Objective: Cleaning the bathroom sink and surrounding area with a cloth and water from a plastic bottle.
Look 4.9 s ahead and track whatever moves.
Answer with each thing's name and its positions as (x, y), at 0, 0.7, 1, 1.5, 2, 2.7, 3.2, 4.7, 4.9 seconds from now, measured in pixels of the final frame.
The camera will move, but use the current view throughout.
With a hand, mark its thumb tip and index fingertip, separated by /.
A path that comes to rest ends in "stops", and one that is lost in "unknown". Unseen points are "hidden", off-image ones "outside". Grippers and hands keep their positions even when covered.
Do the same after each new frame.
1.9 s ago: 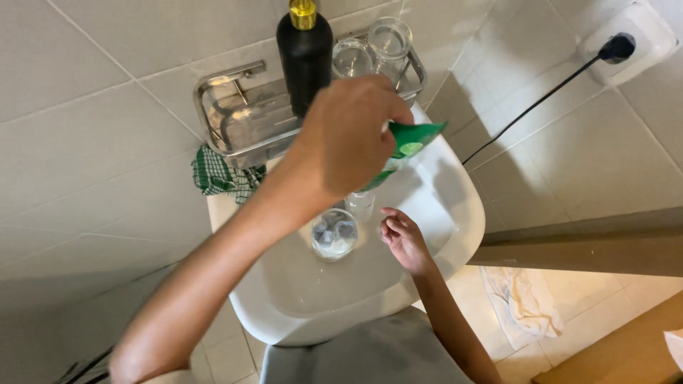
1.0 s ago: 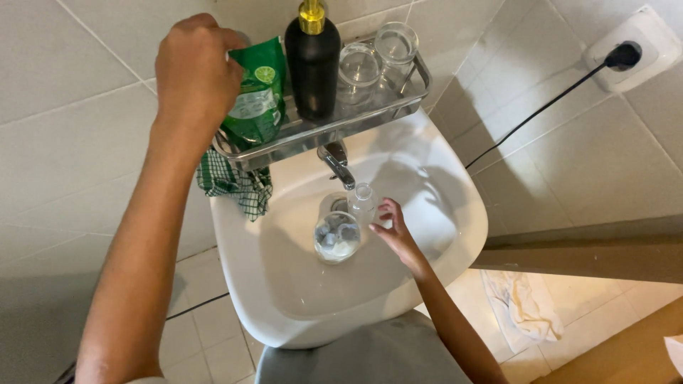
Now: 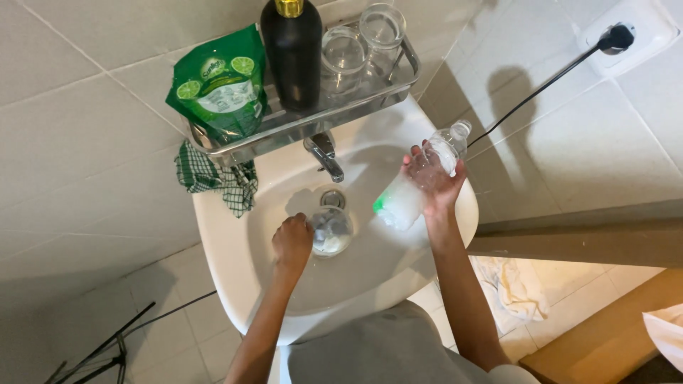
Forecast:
clear plastic bottle: (423, 179) (371, 216) (364, 220) (360, 220) stops
clear round tub with sponge: (329, 230) (310, 255) stops
left hand: (308, 222)/(303, 223) (306, 224)/(287, 225) (337, 173)/(326, 147) (338, 145)/(326, 143) stops
right hand: (461, 163)/(427, 143) (361, 223)/(372, 191) (352, 224)/(362, 192) (347, 223)/(360, 192) (350, 226)/(359, 195) stops

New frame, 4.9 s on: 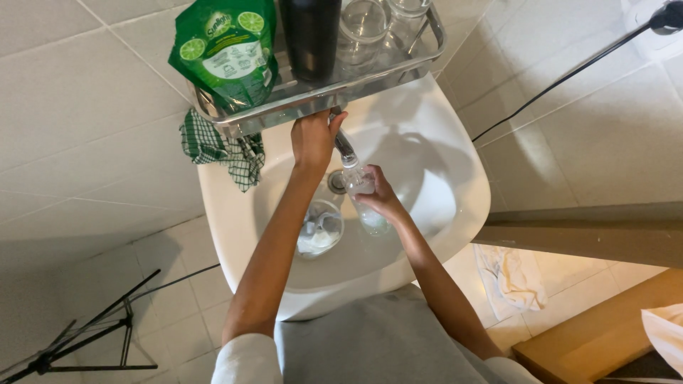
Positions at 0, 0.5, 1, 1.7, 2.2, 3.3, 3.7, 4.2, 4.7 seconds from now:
clear plastic bottle: (364, 197) (364, 198) (364, 197) (365, 198) (365, 198) (389, 208) (394, 211) (394, 211) (399, 235)
left hand: (346, 115)/(333, 111) (344, 116)/(331, 110) (344, 115)/(333, 109) (345, 115)/(333, 109) (346, 120)/(334, 111) (394, 156)/(391, 146) (412, 150)/(395, 154) (423, 165)/(392, 139) (428, 190)/(411, 176)
right hand: (353, 200)/(364, 169) (353, 200)/(364, 168) (354, 200)/(364, 168) (353, 198)/(363, 168) (354, 198)/(363, 167) (391, 211)/(399, 174) (391, 206)/(397, 161) (402, 209)/(392, 165) (415, 229)/(374, 189)

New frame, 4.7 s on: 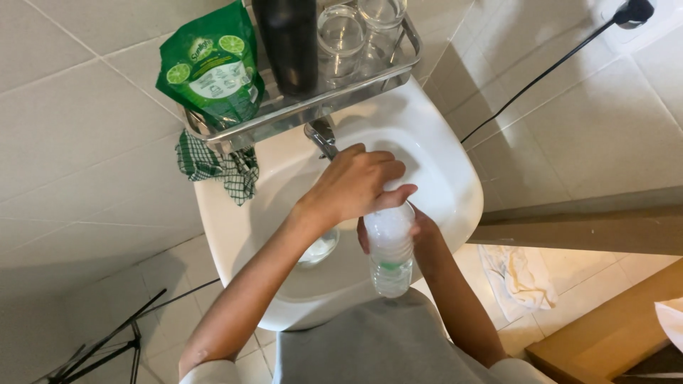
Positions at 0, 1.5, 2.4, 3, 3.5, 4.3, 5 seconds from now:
clear plastic bottle: (391, 240) (399, 207) (406, 203) (420, 199) (391, 199) (425, 187) (413, 199)
white bottle cap: hidden (425, 141) (441, 137) (465, 136) (429, 152) (477, 141) (457, 146)
left hand: (411, 193)/(395, 182) (341, 175)/(342, 160) (341, 196)/(340, 183) (354, 217)/(352, 201) (378, 247)/(357, 202) (341, 239)/(323, 209) (338, 240)/(322, 212)
right hand: (405, 233)/(364, 197) (443, 171)/(402, 166) (456, 164)/(413, 162) (473, 173)/(429, 154) (421, 174)/(400, 163) (446, 175)/(434, 159) (424, 183)/(425, 162)

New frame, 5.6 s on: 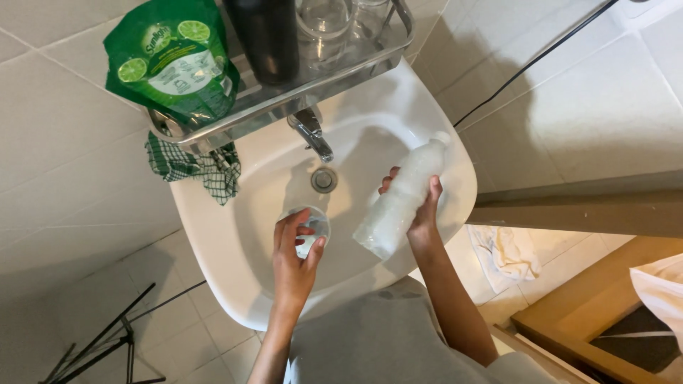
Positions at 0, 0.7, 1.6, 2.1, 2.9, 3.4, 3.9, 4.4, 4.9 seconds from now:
clear plastic bottle: (402, 197) (390, 196) (404, 190) (396, 185) (379, 204) (387, 202) (408, 182) (393, 187) (410, 187)
white bottle cap: (441, 140) (433, 136) (449, 128) (441, 126) (436, 154) (415, 152) (460, 129) (412, 134) (455, 134)
left hand: (323, 239)/(308, 212) (319, 237)/(305, 213) (317, 244)/(305, 224) (318, 245)/(308, 226) (341, 243)/(333, 219) (309, 241)/(303, 223) (306, 247)/(301, 232) (302, 251)/(300, 237) (294, 253)/(292, 239)
right hand: (434, 181)/(401, 166) (427, 171)/(395, 161) (448, 162)/(405, 156) (414, 162)/(420, 141) (420, 198)/(387, 170) (395, 201)/(394, 164) (427, 174)/(404, 158) (387, 198)/(395, 151) (435, 175)/(420, 156)

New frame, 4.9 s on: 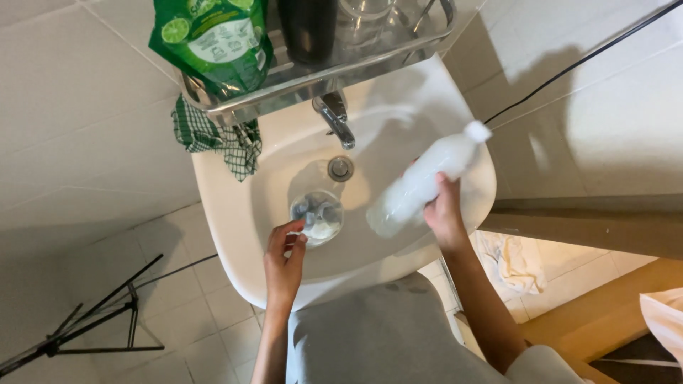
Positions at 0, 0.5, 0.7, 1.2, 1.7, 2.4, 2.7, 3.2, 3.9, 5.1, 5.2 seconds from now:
clear plastic bottle: (425, 182) (422, 189) (423, 192) (426, 186) (413, 196) (401, 194) (403, 200) (417, 197) (395, 206) (406, 204) (409, 204)
white bottle cap: (477, 132) (464, 136) (463, 142) (464, 139) (387, 157) (429, 126) (428, 133) (407, 153) (340, 190) (328, 186) (319, 187)
clear round tub with sponge: (316, 217) (316, 217) (317, 216) (337, 196) stops
left hand: (302, 237)/(301, 223) (296, 234)/(298, 222) (313, 252)/(312, 228) (339, 235)/(332, 219) (339, 196)/(336, 169) (314, 217)/(313, 200) (308, 222)/(310, 207) (302, 210)/(302, 192) (344, 194)/(339, 179) (339, 193)/(329, 179) (330, 193)/(320, 179)
right hand: (452, 172)/(438, 152) (442, 186)/(423, 160) (435, 189)/(425, 160) (432, 184)/(433, 153) (416, 206)/(394, 159) (426, 167)/(395, 159) (426, 173)/(395, 170) (419, 195)/(421, 148) (375, 224)/(359, 182) (391, 223)/(373, 182) (394, 223)/(377, 185)

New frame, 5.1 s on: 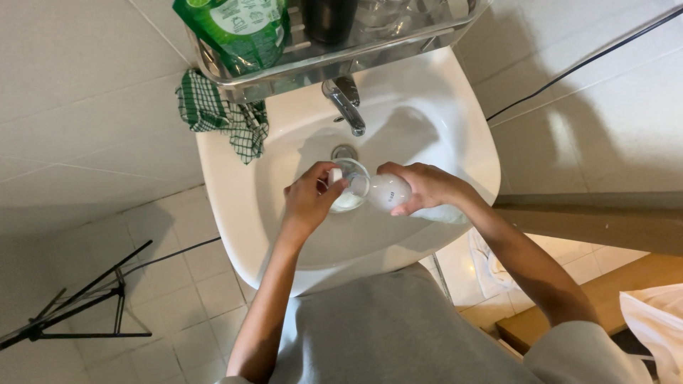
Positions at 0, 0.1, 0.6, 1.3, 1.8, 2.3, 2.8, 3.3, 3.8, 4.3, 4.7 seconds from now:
clear plastic bottle: (411, 198) (414, 199) (430, 198) (434, 194) (420, 202) (410, 197) (428, 202) (418, 195) (409, 198) (406, 226) (401, 194)
white bottle cap: (335, 176) (326, 176) (316, 193) (317, 190) (343, 175) (367, 165) (325, 172) (339, 170) (371, 173) (402, 207) (384, 183)
left hand: (346, 183)/(336, 170) (337, 184)/(327, 168) (326, 198)/(321, 185) (327, 201)/(320, 177) (356, 189)/(347, 166) (381, 178)/(364, 166) (339, 184)/(324, 164) (352, 187)/(344, 161) (385, 183)/(359, 171) (393, 218)/(423, 197) (393, 203)/(396, 171)
right hand: (395, 217)/(378, 175) (398, 217)/(383, 178) (409, 218)/(396, 179) (417, 216)/(406, 174) (406, 216)/(397, 167) (393, 212)/(388, 159) (404, 219)/(395, 176) (404, 215)/(393, 173) (391, 218)/(389, 164) (417, 236)/(379, 197) (396, 220)/(377, 170)

